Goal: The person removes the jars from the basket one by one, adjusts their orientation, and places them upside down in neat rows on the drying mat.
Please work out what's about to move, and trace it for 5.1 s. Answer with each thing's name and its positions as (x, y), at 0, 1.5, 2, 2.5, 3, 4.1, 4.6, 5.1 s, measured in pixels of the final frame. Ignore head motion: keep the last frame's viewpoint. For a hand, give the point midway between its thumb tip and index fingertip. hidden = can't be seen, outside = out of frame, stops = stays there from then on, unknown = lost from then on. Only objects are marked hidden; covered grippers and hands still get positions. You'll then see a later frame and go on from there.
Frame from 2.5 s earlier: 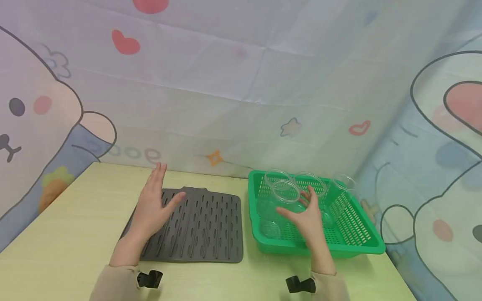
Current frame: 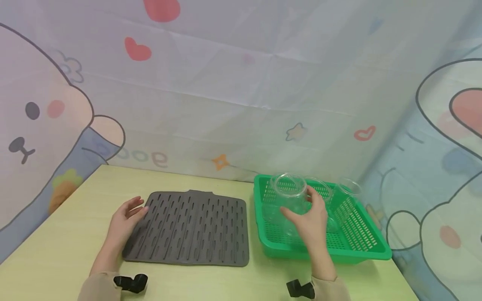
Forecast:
clear plastic jar: (291, 207) (213, 191) (201, 199) (199, 201) (195, 198) (188, 188) (191, 189) (192, 192)
left hand: (148, 198) (164, 187) (170, 193) (171, 195) (169, 192) (161, 189) (164, 190) (165, 191)
right hand: (288, 194) (200, 188) (185, 198) (184, 200) (182, 200) (217, 188) (207, 189) (207, 189)

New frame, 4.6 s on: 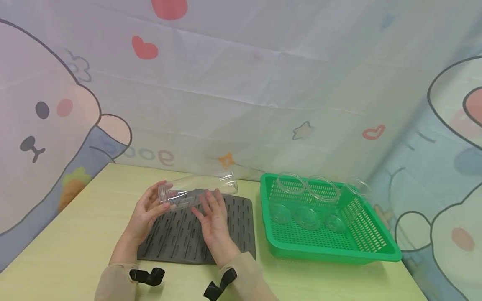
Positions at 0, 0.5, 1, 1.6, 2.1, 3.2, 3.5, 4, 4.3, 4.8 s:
clear plastic jar: (197, 188) (199, 192) (198, 190) (198, 178) (184, 176) (170, 184) stops
left hand: (171, 189) (172, 190) (168, 191) (154, 199) (153, 206) stops
right hand: (213, 188) (213, 188) (213, 185) (210, 171) (191, 168) (179, 176) (180, 176) (181, 182) (184, 182) (190, 178)

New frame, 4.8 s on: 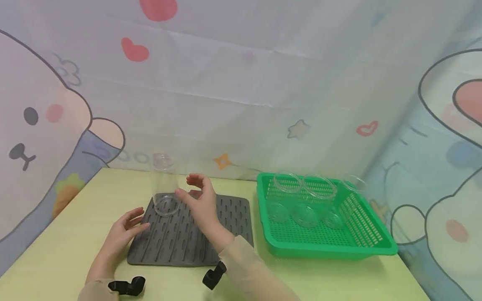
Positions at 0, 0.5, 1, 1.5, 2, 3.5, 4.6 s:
tall narrow clear plastic jar: (344, 202) (344, 202) (344, 202) (344, 202) (344, 202) (344, 201) (362, 174)
right hand: (185, 180) (223, 168) (298, 153) (333, 159) (352, 166) (339, 190) (354, 161)

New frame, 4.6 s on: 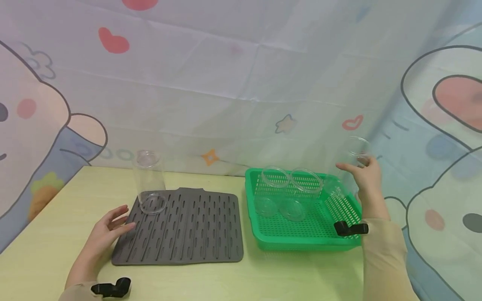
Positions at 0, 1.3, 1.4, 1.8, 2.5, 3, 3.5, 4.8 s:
tall narrow clear plastic jar: (347, 169) (259, 162) (250, 167) (225, 183) (216, 196) (216, 197) (215, 197) (205, 186)
left hand: (136, 210) (168, 188) (172, 189) (181, 190) (189, 194) (190, 196) (188, 195) (176, 189)
right hand: (340, 156) (252, 156) (240, 161) (212, 180) (201, 194) (201, 195) (199, 197) (245, 178)

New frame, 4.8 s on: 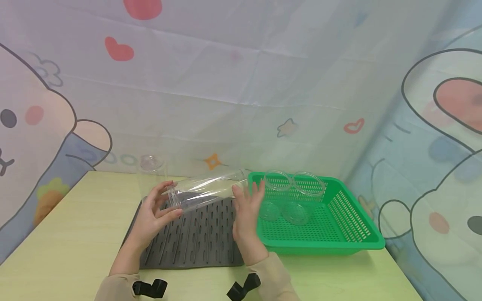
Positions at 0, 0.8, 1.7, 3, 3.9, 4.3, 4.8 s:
tall narrow clear plastic jar: (208, 189) (211, 192) (212, 188) (201, 184) (192, 189) stops
left hand: (179, 193) (183, 194) (173, 192) (139, 208) (137, 210) stops
right hand: (247, 181) (225, 188) (225, 183) (205, 176) (196, 181) stops

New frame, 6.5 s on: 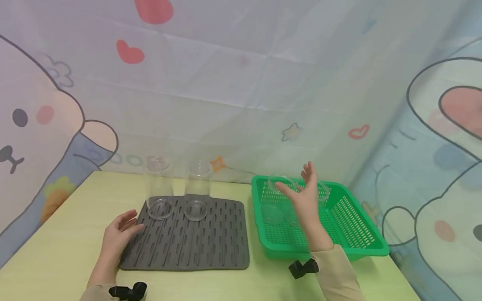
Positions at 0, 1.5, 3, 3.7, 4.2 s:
wide clear plastic jar: (310, 201) (310, 201) (317, 195) (335, 174) (324, 150)
left hand: (143, 214) (143, 215) (143, 214) (145, 202) (154, 192)
right hand: (290, 169) (308, 193) (319, 180) (335, 161) (321, 147)

